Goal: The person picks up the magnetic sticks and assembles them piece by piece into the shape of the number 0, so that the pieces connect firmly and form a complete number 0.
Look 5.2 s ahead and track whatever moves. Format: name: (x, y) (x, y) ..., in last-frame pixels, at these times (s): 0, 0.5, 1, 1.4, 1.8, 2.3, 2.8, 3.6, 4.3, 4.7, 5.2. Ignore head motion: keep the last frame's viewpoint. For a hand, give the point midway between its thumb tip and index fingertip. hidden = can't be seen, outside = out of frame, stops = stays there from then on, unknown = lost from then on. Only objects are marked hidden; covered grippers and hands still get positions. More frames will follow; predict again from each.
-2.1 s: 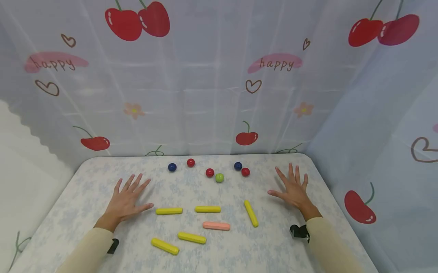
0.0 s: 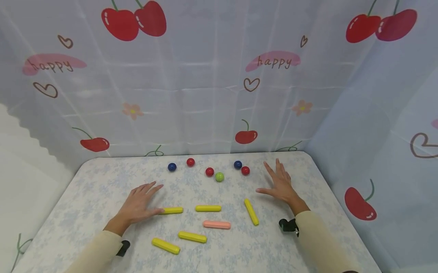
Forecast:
yellow magnetic stick: (170, 211) (170, 211) (170, 211) (170, 211) (170, 211) (171, 210) (173, 205) (197, 187) (203, 179) (204, 177) (205, 176)
left hand: (165, 198) (170, 203) (173, 208) (175, 210) (174, 211) (174, 211) (177, 206) (199, 189) (205, 182) (207, 178) (207, 177)
right hand: (262, 176) (246, 172) (230, 175) (223, 176) stops

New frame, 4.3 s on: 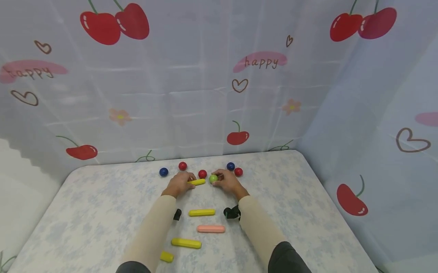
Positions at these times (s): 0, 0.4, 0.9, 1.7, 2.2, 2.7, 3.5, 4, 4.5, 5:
blue ball: (164, 172) (164, 172) (164, 172) (164, 172) (164, 172) (164, 172) (163, 176) (170, 179) (178, 181) (182, 181)
left hand: (197, 185) (199, 182) (200, 180) (200, 181) (182, 176) (165, 173) (170, 176) (175, 179) (183, 181) (189, 182)

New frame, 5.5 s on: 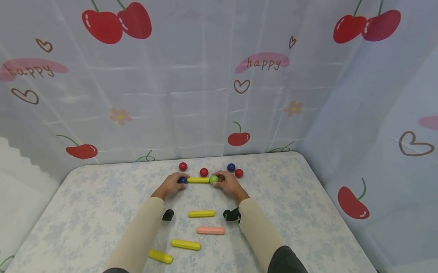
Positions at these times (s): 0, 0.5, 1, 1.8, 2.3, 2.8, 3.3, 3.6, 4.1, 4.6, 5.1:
yellow magnetic stick: (201, 214) (201, 214) (201, 214) (201, 214) (201, 214) (201, 214) (201, 214) (201, 214) (202, 214) (200, 213) (188, 206)
left hand: (189, 181) (190, 181) (190, 180) (189, 182) (187, 182) (184, 181) (193, 199) (203, 209) (207, 214) (204, 212) (193, 202)

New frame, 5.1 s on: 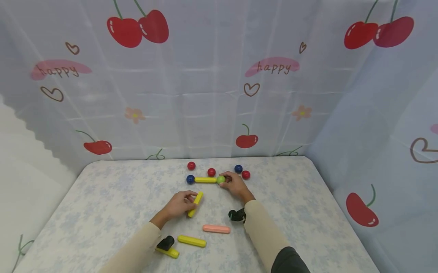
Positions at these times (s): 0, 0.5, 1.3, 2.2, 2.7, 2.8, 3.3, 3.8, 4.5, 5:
yellow magnetic stick: (196, 204) (188, 197) (188, 195) stops
red ball: (192, 165) (192, 165) (192, 165) (192, 165) (192, 165) (192, 165) (192, 165) (191, 165) (186, 172) (186, 201)
left hand: (200, 201) (191, 193) (191, 191) (190, 191) (189, 181) (190, 176) (194, 165) (196, 169) (190, 172) (192, 202)

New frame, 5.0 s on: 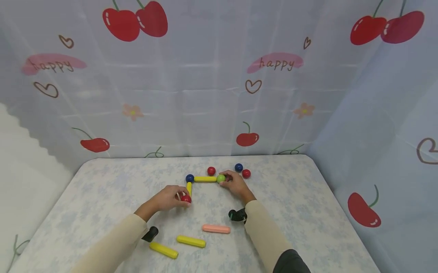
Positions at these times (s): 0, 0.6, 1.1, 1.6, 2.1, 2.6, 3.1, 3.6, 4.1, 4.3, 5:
red ball: (186, 200) (188, 212) (189, 210) stops
left hand: (192, 202) (193, 214) (195, 213) (194, 212) (193, 211) (194, 211) (189, 210) (193, 228) (196, 243) (196, 243) (193, 231)

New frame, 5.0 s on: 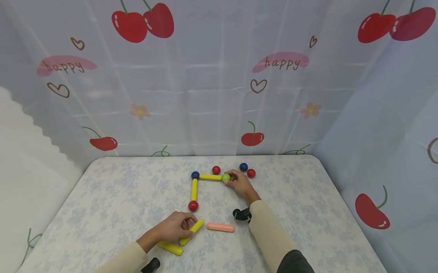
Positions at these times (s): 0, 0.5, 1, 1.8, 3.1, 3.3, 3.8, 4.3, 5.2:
red ball: (216, 170) (216, 170) (216, 170) (216, 170) (216, 170) (216, 170) (216, 170) (215, 169) (197, 214)
left hand: (198, 229) (195, 222) (192, 221) (192, 222) (212, 181) (218, 173) (221, 169) (219, 168) (204, 216)

